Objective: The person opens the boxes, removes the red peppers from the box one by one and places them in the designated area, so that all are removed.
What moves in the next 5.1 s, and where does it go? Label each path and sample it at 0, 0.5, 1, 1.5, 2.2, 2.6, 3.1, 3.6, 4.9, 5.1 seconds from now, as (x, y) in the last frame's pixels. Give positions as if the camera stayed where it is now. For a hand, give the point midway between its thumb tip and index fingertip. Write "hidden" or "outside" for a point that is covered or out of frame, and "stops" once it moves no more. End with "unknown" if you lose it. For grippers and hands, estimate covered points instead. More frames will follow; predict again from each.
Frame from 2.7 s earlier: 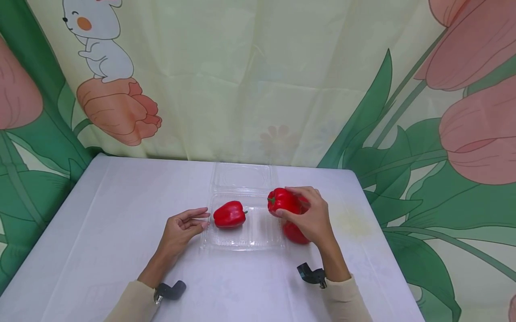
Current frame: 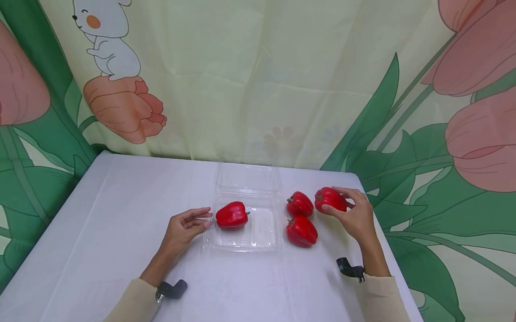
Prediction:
right hand: (333, 197) (336, 197) (336, 197) (334, 199) (334, 201) (335, 197) (330, 193) (325, 192) (291, 200) (285, 201)

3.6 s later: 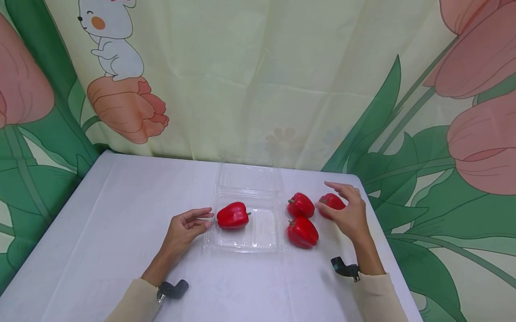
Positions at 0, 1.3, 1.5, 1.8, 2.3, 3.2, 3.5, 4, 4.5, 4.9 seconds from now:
right hand: (326, 193) (292, 201) (286, 202) (279, 203) (269, 205) (246, 211) (241, 213) stops

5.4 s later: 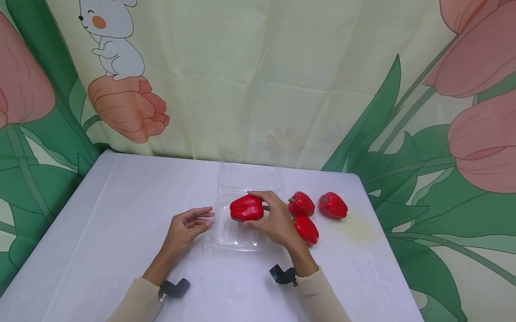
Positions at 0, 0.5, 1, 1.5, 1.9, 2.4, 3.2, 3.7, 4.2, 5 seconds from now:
red bell pepper: (247, 208) (257, 207) (270, 206) (281, 206) (290, 208) (302, 208) (317, 212) (327, 216) (332, 222) (339, 228)
right hand: (249, 209) (259, 207) (271, 207) (284, 208) (293, 208) (306, 208) (323, 211) (334, 215) (339, 222) (345, 226)

